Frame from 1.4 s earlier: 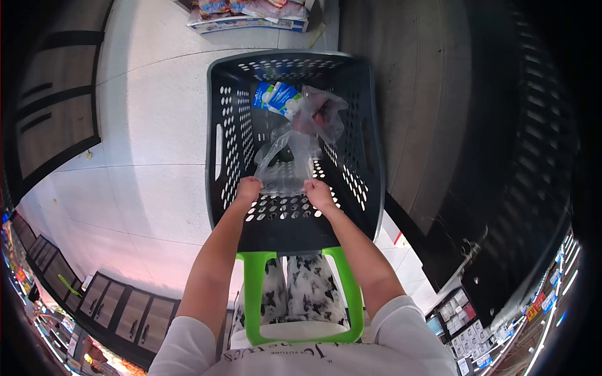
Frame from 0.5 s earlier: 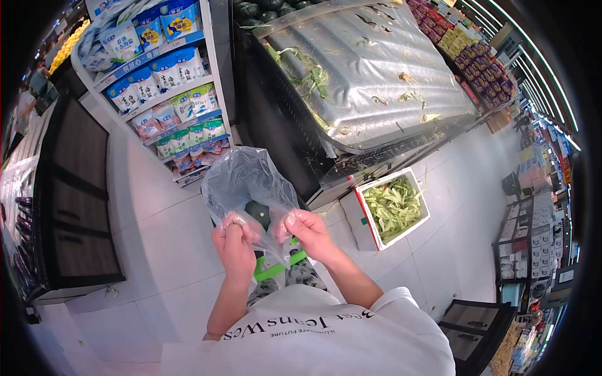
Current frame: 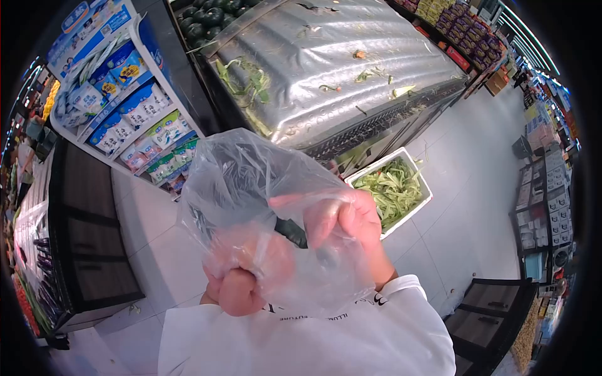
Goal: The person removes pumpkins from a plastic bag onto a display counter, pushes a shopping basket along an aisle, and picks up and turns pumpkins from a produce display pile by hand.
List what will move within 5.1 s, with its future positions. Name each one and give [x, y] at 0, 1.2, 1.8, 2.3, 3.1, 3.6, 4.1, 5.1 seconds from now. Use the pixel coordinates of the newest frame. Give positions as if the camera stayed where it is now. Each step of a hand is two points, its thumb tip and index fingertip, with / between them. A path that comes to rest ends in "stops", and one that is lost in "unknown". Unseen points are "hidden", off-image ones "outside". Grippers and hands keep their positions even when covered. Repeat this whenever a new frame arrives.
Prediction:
clear plastic bag: [268, 211] [344, 44] [343, 49] [338, 67] [329, 75] [314, 112] [314, 119] [324, 107]
dark green pumpkin: hidden hidden hidden [333, 75] [310, 104] [309, 115] [307, 126] [323, 120]
dark green pumpkin: [291, 231] [352, 69] [351, 72] [343, 78] [341, 93] [340, 101] stops
left hand: [254, 257]/[259, 273] [329, 43]/[337, 48] [327, 55]/[338, 56] [330, 84]/[337, 86] [384, 69]/[381, 61] [325, 111]/[320, 111] [314, 121]/[303, 117] [335, 129]/[315, 111]
right hand: [350, 208]/[321, 239] [382, 25]/[374, 34] [384, 39]/[380, 50] [388, 60]/[388, 67] [326, 115]/[320, 113] [313, 126]/[303, 122] [319, 121]/[314, 119] [340, 121]/[307, 105]

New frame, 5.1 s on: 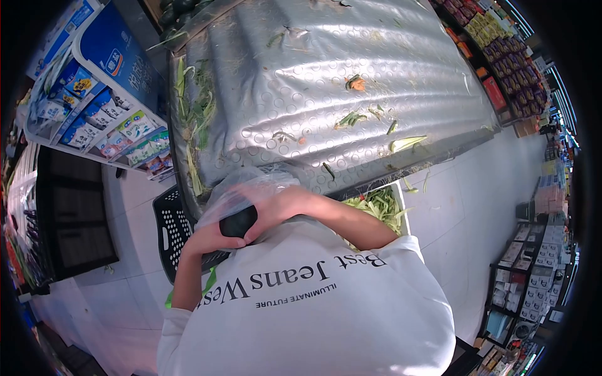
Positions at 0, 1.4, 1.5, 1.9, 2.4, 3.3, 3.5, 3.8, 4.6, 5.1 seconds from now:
clear plastic bag: [254, 190] [243, 187] [243, 187] [243, 187] [243, 187] [243, 187] [243, 187] [243, 187] [245, 194] [272, 184]
dark green pumpkin: [239, 221] [273, 115] [276, 115] [289, 116] [287, 96] [291, 94] [291, 95] [287, 89] stops
dark green pumpkin: [281, 183] [281, 183] [281, 183] [281, 183] [281, 183] [281, 183] [281, 183] [281, 183] [258, 206] [279, 191]
left hand: [244, 246]/[240, 194] [254, 110]/[268, 96] [271, 121]/[268, 92] [289, 140]/[289, 99] [273, 116]/[294, 96] [283, 110]/[298, 74] [281, 110]/[295, 73] [231, 138]/[233, 117] [260, 216]/[248, 223] [283, 201]/[260, 178]
right hand: [249, 241]/[226, 193] [314, 95]/[294, 94] [309, 97]/[290, 99] [299, 110]/[297, 95] [286, 120]/[295, 72] [292, 115]/[302, 70] [290, 115]/[303, 68] [268, 140]/[262, 110] [272, 207]/[256, 192] [290, 206]/[278, 168]

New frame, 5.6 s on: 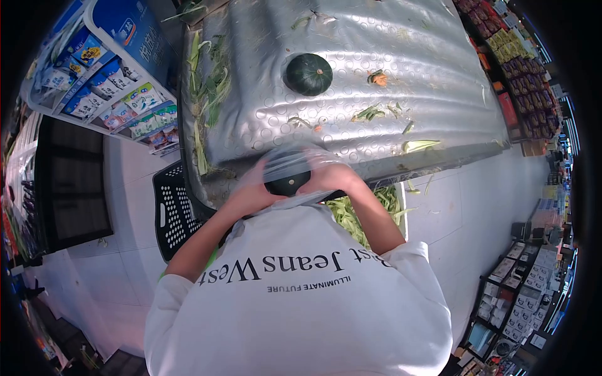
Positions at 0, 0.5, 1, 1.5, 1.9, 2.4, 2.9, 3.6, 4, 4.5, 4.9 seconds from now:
clear plastic bag: [290, 164] [252, 174] stops
dark green pumpkin: [287, 173] [288, 198] [301, 161] [297, 140] [312, 150] [312, 155] [308, 157] [310, 151] [309, 155] [304, 154] [304, 153]
left hand: [289, 201]/[273, 156] [279, 220]/[295, 176] [291, 172]/[303, 148] [309, 173]/[287, 124] [306, 169]/[321, 151] [327, 202]/[284, 120] [320, 189]/[282, 133] [317, 193]/[283, 118] [302, 169]/[287, 122] [279, 147]/[284, 131] [297, 165]/[279, 132]
right hand: [300, 192]/[296, 153] [317, 217]/[291, 185] [343, 180]/[313, 135] [330, 173]/[317, 127] [342, 156]/[315, 125] [337, 172]/[331, 108] [327, 165]/[330, 113] [324, 155]/[338, 119] [314, 163]/[334, 125] [297, 170]/[322, 126] [303, 173]/[320, 126]

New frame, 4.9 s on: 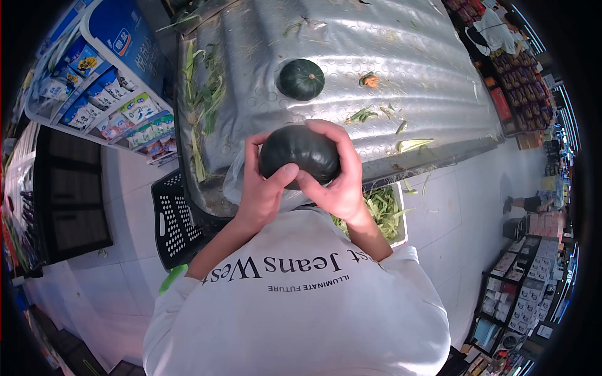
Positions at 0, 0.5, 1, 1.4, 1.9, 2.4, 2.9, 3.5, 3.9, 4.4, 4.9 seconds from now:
dark green pumpkin: [299, 156] [297, 161] [302, 166] [297, 155] [292, 161] [297, 161] [307, 173] [310, 174] [309, 170] [309, 168] [312, 174]
left hand: [292, 166]/[274, 136] [306, 192]/[271, 134] [315, 194]/[283, 151] [293, 170]/[272, 122] [282, 164]/[274, 127] [301, 179]/[272, 118] [306, 192]/[283, 129] [310, 191]/[290, 135] [310, 188]/[289, 134] [315, 194]/[290, 139] [318, 195]/[300, 150]
right hand: [299, 174]/[313, 128] [309, 187]/[313, 132] [316, 177]/[315, 131] [314, 177]/[312, 128] [311, 168]/[312, 121] [321, 159]/[312, 119] [328, 170]/[317, 132] [330, 168]/[319, 134] [318, 184]/[316, 132] [319, 186]/[313, 130] [330, 189]/[317, 143]

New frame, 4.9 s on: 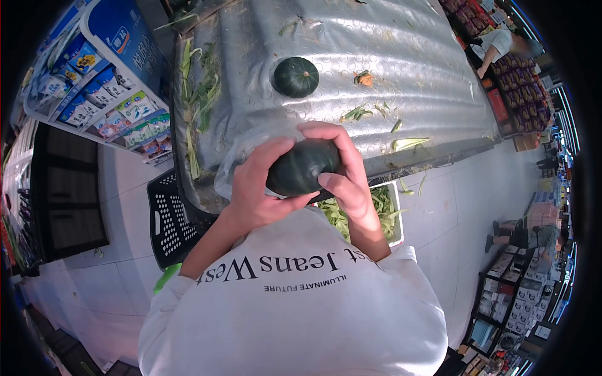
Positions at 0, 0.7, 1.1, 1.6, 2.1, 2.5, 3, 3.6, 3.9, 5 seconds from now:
dark green pumpkin: [303, 167] [306, 164] [298, 156] [297, 156] [294, 156] [303, 157] [312, 149] [353, 132] [356, 109] [347, 85]
left hand: [310, 190]/[291, 143] [310, 185]/[294, 143] [302, 179]/[284, 131] [278, 143]/[279, 122] [266, 132]/[306, 139] [285, 146]/[320, 162] [314, 163]/[297, 125] [345, 151]/[356, 113] [344, 129]/[374, 104] [331, 95]/[362, 79]
right hand: [321, 183]/[308, 136] [324, 179]/[309, 135] [337, 142]/[307, 120] [329, 151]/[311, 117] [313, 177]/[314, 116] [307, 165]/[316, 116] [306, 161]/[333, 119] [354, 152]/[367, 114] [349, 137]/[371, 90] [343, 106]/[361, 68]

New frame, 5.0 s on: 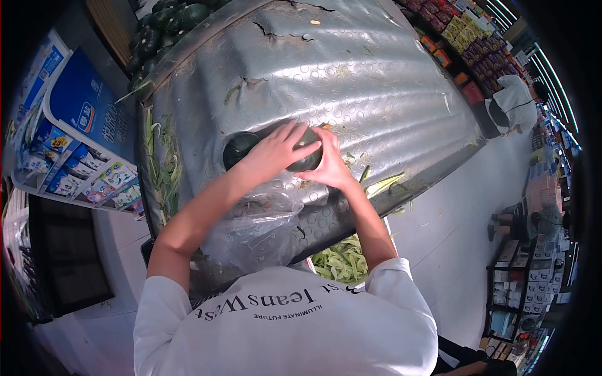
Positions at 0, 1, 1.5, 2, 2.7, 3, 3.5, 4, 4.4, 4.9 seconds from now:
clear plastic bag: [256, 230] [256, 230] [242, 256] [176, 306] outside [161, 375] [151, 320] [152, 315] [147, 318] [147, 318]
left hand: [286, 164]/[314, 142] [293, 190]/[308, 151] [217, 274]/[208, 264] [174, 331]/[167, 328] outside outside/[153, 375] [160, 328]/[159, 323] [163, 321]/[162, 313] [178, 329]/[177, 322] [180, 335]/[181, 330]
right hand: [298, 175]/[313, 127] [306, 180]/[323, 133] [270, 256]/[261, 243] [204, 316]/[197, 325] outside [180, 365]/[174, 367] [180, 312]/[175, 312] [181, 304]/[178, 304] [195, 316]/[198, 313] [188, 326]/[192, 325]

